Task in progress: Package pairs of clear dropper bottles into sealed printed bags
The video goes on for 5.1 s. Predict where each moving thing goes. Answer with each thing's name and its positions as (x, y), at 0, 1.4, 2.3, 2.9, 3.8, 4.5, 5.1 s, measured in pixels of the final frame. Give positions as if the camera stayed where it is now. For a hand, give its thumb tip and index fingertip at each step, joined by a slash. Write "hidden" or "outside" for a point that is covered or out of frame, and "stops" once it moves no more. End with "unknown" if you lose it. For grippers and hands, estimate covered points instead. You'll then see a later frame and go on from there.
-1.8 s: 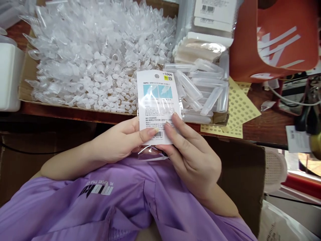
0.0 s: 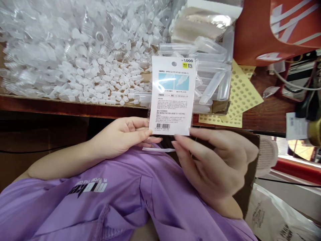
printed clear packaging bag: (172, 98) (162, 93) (168, 100) (169, 99) (167, 98) (168, 97) (167, 96)
white adhesive liner strip: (160, 150) (280, 95) hidden hidden hidden hidden hidden
left hand: (159, 130)/(166, 126) (150, 124)/(154, 119) (150, 126)/(156, 126) (153, 130)/(159, 128) (152, 127)/(162, 126) (154, 137)/(162, 138) (148, 137)/(160, 140)
right hand: (173, 140)/(174, 134) outside (171, 119)/(169, 95) (156, 134)/(151, 114) (150, 154)/(146, 161) (150, 132)/(152, 132) (148, 128)/(152, 131)

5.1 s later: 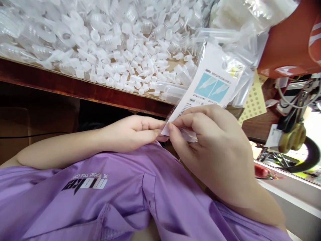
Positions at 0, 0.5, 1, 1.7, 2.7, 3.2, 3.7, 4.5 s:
printed clear packaging bag: (208, 90) (210, 92) (205, 98) (188, 94) (201, 100) (201, 96) hidden hidden
left hand: (170, 135)/(188, 141) (171, 133)/(181, 143) (174, 129)/(176, 131) (174, 124)/(175, 123) (188, 143)/(191, 123) (181, 142)/(185, 110) (179, 136)/(225, 79) (131, 108)/(159, 94)
right hand: (171, 125)/(173, 128) (171, 122)/(172, 127) (216, 150)/(221, 135) (204, 129)/(199, 136) (195, 140)/(192, 141) (204, 144)/(197, 141) unknown

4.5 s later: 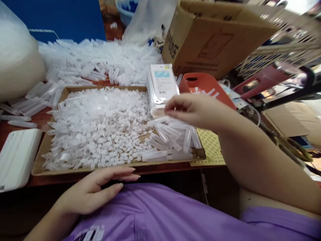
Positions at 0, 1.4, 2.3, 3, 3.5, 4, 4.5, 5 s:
clear dropper bottle: hidden (156, 149) (154, 149) (142, 156) (137, 188) (139, 194) (138, 192) (141, 193)
clear dropper bottle: hidden hidden (95, 113) (135, 158) (128, 182) (132, 189) (132, 186) (135, 187)
left hand: (121, 187)/(133, 173) (72, 96)/(73, 95) (102, 128)/(100, 117) (144, 155)/(148, 152) (141, 180)/(147, 174) (140, 183)/(146, 184) (142, 186)/(150, 184) (146, 188)/(155, 188)
right hand: (163, 117)/(165, 117) (154, 156)/(156, 150) (153, 158)/(161, 152) (141, 174)/(144, 157) (160, 149)/(157, 147) (144, 146)/(142, 149) (143, 145)/(142, 145) (151, 174)/(148, 178)

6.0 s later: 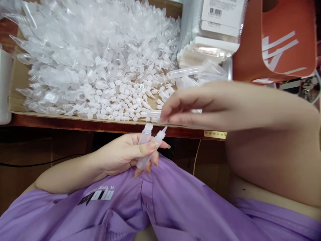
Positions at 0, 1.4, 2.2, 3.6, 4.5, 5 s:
clear dropper bottle: (150, 151) (151, 161) (151, 162) (135, 143) (159, 157) (163, 158)
clear dropper bottle: (143, 141) (146, 152) (145, 151) (124, 138) (151, 147) (152, 151)
white dropper nozzle: (164, 131) (167, 147) (168, 149) (143, 119) hidden hidden
white dropper nozzle: hidden (156, 139) (153, 138) (123, 117) (157, 130) (159, 135)
clear pointed bottle cap: hidden hidden hidden (163, 83) (176, 145) (179, 147)
left hand: (163, 144)/(165, 152) (167, 156)/(162, 167) (166, 158)/(164, 167) (142, 134)/(153, 137) (175, 154)/(167, 164) (177, 160)/(164, 167)
right hand: (168, 117)/(158, 118) (161, 136)/(156, 142) (156, 134)/(158, 140) (157, 91)/(161, 87) (186, 149)/(175, 150) (175, 139)/(179, 151)

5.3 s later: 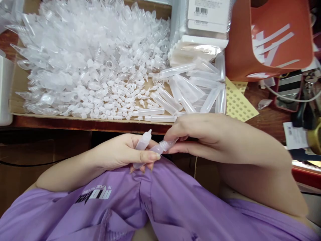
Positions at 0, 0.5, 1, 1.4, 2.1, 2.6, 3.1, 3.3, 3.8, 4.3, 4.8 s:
clear dropper bottle: (152, 153) (153, 148) (151, 150) (146, 145) (133, 136) (122, 140) (135, 143) (140, 145) (146, 147) (153, 143) hidden
clear dropper bottle: (141, 148) (139, 146) (138, 147) (134, 144) (119, 139) (112, 133) (126, 131) (129, 132) (139, 135) (138, 139) (130, 119)
white dropper nozzle: (149, 132) (145, 126) (145, 127) (141, 128) (123, 118) (112, 113) hidden hidden hidden hidden hidden
clear pointed bottle cap: (168, 143) (166, 138) (164, 139) (157, 136) (143, 124) (129, 119) (146, 123) (153, 126) (159, 132) (164, 130) hidden
clear pointed bottle cap: hidden hidden hidden hidden hidden hidden (125, 108) (134, 111) (148, 117) (146, 123) hidden
left hand: (165, 156)/(155, 164) (163, 153)/(154, 162) (163, 152)/(152, 162) (157, 151)/(147, 160) (140, 138)/(144, 142) (127, 133)/(143, 135) (145, 137)/(154, 142) (152, 140)/(158, 146) (162, 143)/(164, 148) (170, 151)/(163, 148) (185, 133)/(139, 136)
right hand: (168, 146)/(166, 142) (165, 152)/(159, 143) (160, 146)/(160, 143) (152, 144)/(155, 143) (133, 84)/(130, 90) (133, 78)/(131, 81) (129, 112)/(125, 103) (137, 116)/(133, 109) (142, 125)/(134, 114) (146, 127)/(141, 118) (138, 102)/(144, 108)

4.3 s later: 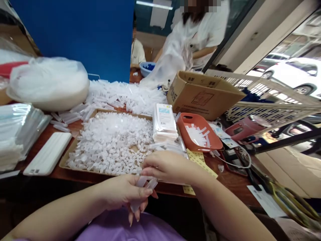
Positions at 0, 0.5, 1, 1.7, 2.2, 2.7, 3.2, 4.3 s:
clear dropper bottle: (148, 191) hidden hidden hidden hidden (147, 152) (151, 158) (195, 148)
clear dropper bottle: (140, 187) (137, 173) (167, 165) (192, 173) (164, 161) (139, 151) (146, 149) (189, 143)
clear pointed bottle cap: (153, 182) hidden hidden hidden hidden (151, 145) (159, 148) hidden
clear pointed bottle cap: (144, 177) hidden hidden hidden hidden (142, 141) (150, 141) hidden
left hand: (155, 191)/(155, 199) (157, 179)/(140, 186) (171, 177)/(160, 179) (198, 178)/(186, 181) (161, 165)/(165, 159) (154, 150)/(154, 159) (162, 153)/(159, 167) unknown
right hand: (144, 178)/(142, 174) (141, 165)/(143, 168) (177, 165)/(169, 161) (204, 175)/(200, 171) (178, 166)/(173, 159) (163, 147)/(162, 134) (163, 146)/(155, 147) (185, 150)/(176, 147)

